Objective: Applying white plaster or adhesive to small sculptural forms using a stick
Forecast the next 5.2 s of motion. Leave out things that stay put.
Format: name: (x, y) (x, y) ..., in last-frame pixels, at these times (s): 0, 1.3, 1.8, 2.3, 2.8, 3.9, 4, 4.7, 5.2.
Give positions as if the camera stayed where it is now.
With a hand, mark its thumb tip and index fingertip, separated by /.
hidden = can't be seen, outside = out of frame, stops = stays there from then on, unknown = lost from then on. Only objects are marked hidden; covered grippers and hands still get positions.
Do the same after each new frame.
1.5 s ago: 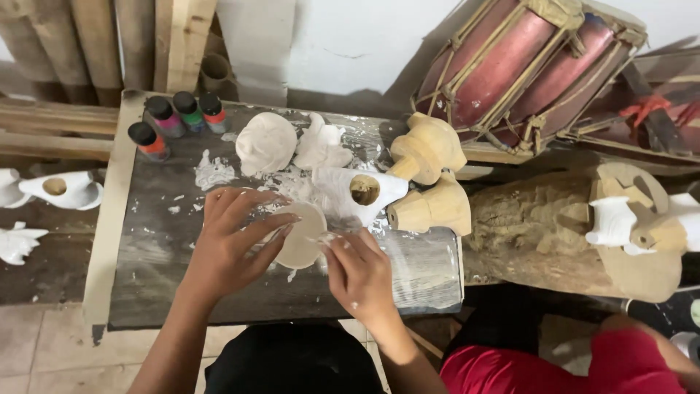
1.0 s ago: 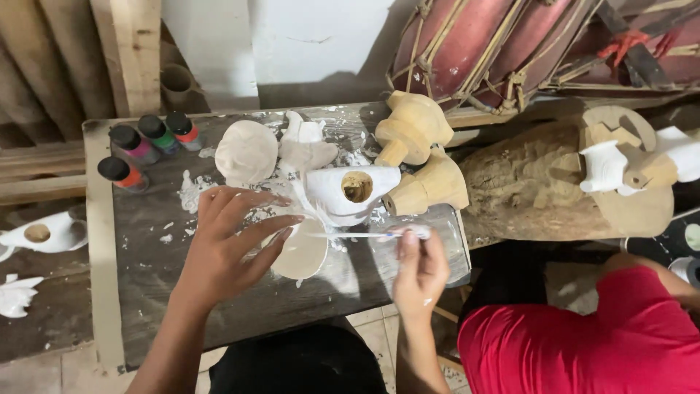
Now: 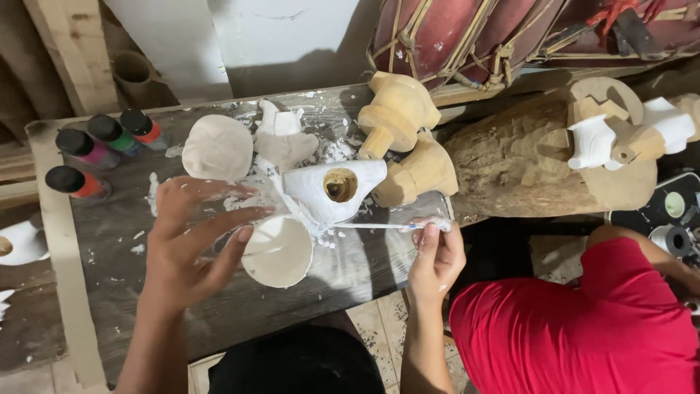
thin plaster-coated brush: (392, 225) (385, 245) (383, 239) (383, 236) (385, 235) (389, 221) (395, 223) stops
left hand: (246, 223)/(261, 213) (165, 171)/(207, 149) (173, 134)/(213, 104) (176, 136)/(220, 115) (183, 132)/(226, 104) (175, 132)/(242, 107) (177, 132)/(242, 107) (172, 135)/(240, 109) (172, 154)/(245, 136)
right hand: (435, 225)/(419, 228) (421, 254)/(410, 248) (419, 250)/(411, 245) (416, 248)/(409, 243) (417, 244)/(408, 238) (423, 225)/(409, 225) (429, 225)/(414, 225) (433, 232)/(415, 231) (436, 232)/(419, 230)

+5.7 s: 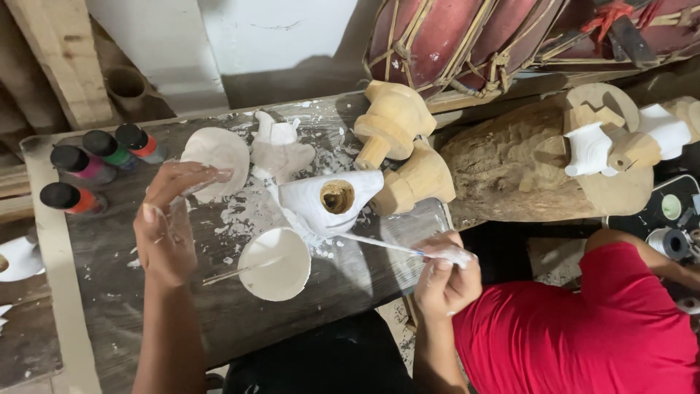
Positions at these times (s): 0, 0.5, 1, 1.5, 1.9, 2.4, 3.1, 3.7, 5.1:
thin plaster-coated brush: (402, 248) (293, 267) (365, 260) (418, 224) (396, 230) (418, 214) (419, 203) (419, 197) (390, 224)
left hand: (137, 208)/(218, 174) (163, 235)/(235, 207) (163, 248)/(238, 221) (160, 254)/(233, 222) (163, 250)/(222, 215) (211, 272)/(253, 221) (317, 252)/(313, 213) (335, 246)/(326, 218) (337, 249)/(323, 217)
right hand: (443, 262)/(426, 255) (293, 272)/(296, 271) (416, 260)/(398, 261) (469, 225)/(450, 227) (440, 224)/(425, 227) (465, 207)/(447, 210) (457, 193)/(442, 193) (460, 185)/(445, 185) (428, 217)/(413, 215)

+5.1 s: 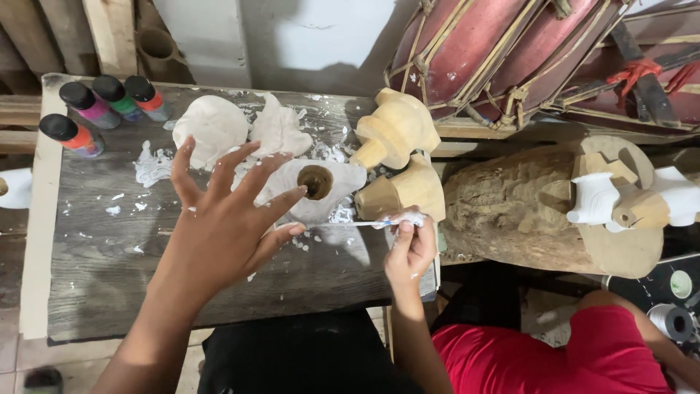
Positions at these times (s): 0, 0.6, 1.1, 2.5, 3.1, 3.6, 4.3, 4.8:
thin plaster-coated brush: (370, 223) (371, 228) (361, 234) (326, 248) (340, 251) (369, 241) (358, 248) (385, 206)
left hand: (305, 228)/(298, 195) (272, 244)/(269, 200) (255, 257)/(261, 214) (73, 296)/(153, 202) (25, 260)/(126, 184) (55, 240)/(142, 184) (76, 251)/(139, 192) (94, 278)/(142, 216)
right hand: (408, 223)/(395, 219) (406, 229)/(393, 226) (389, 236)/(379, 232) (345, 262)/(334, 258) (364, 267)/(355, 260) (397, 256)/(387, 253) (385, 265)/(372, 258) (411, 218)/(399, 217)

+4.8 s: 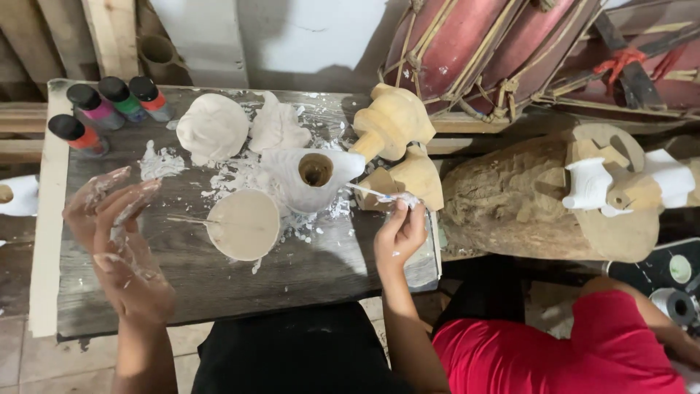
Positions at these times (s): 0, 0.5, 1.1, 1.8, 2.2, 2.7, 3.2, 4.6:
thin plaster-coated brush: (380, 194) (372, 224) (406, 214) (415, 200) (399, 218) (381, 232) (378, 238) (388, 219)
left hand: (99, 255)/(144, 201) (136, 275)/(164, 213) (122, 284)/(160, 213) (103, 240)/(158, 181) (108, 235)/(169, 181) (94, 237)/(163, 185) (104, 242)/(174, 193) (121, 247)/(182, 196)
right hand: (405, 204)/(395, 205) (398, 236)/(386, 232) (444, 228)/(434, 223) (450, 225)/(443, 221) (430, 241)/(424, 239) (408, 259)/(401, 259) (405, 267)/(399, 263) (413, 246)/(407, 241)

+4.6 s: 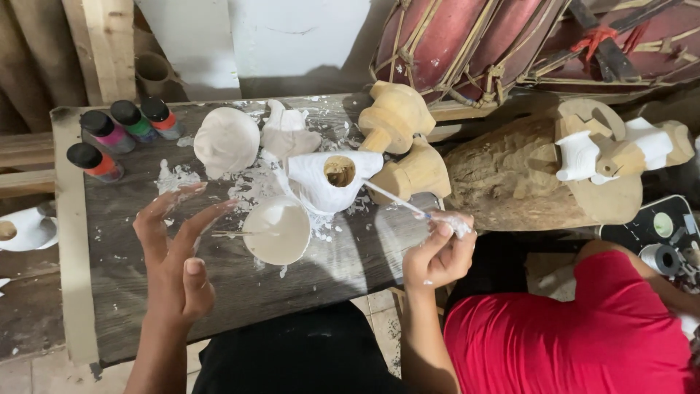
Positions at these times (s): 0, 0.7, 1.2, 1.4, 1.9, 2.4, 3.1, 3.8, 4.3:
thin plaster-coated brush: (413, 208) (419, 196) (426, 180) (421, 175) (408, 214) (283, 240) stops
white-coated torso figure: (332, 180) (332, 180) (332, 180) (332, 180) (332, 180) (332, 180) (320, 179) (320, 179) (332, 148)
left hand: (192, 261)/(228, 207) (230, 262)/(253, 209) (340, 223)/(326, 186) (346, 216)/(326, 187) (315, 211)/(308, 176) (238, 274)/(257, 210) (150, 262)/(176, 209) (112, 268)/(154, 214) (96, 274)/(147, 225)
right hand: (448, 229)/(438, 226) (454, 214)/(444, 212) (458, 194)/(447, 189) (452, 187)/(441, 187) (441, 229)/(430, 215) (320, 260)/(320, 227) (364, 179)/(348, 172) (363, 177)/(352, 188) (372, 126)/(346, 132)

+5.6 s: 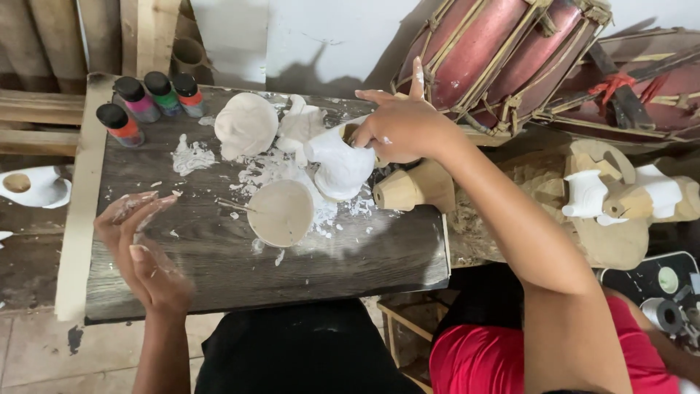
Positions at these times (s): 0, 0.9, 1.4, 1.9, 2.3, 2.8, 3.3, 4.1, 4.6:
white-coated torso figure: (343, 160) (364, 93) (349, 87) (347, 91) (350, 93) (348, 91) (358, 90) stops
left hand: (130, 246)/(167, 205) (150, 262)/(180, 217) (147, 247)/(173, 208) (142, 231)/(176, 194) (124, 225)/(164, 191) (122, 210)/(168, 178) (154, 204)/(175, 169) (389, 260)/(395, 221) (403, 216)/(391, 169)
right hand: (384, 140)/(357, 158) (401, 73)/(381, 81) (371, 87)/(370, 102) (359, 90)/(383, 97) (382, 87)/(388, 85) (378, 82)/(377, 105) (436, 116)/(471, 48) (473, 195)/(453, 191) (452, 177)/(448, 179)

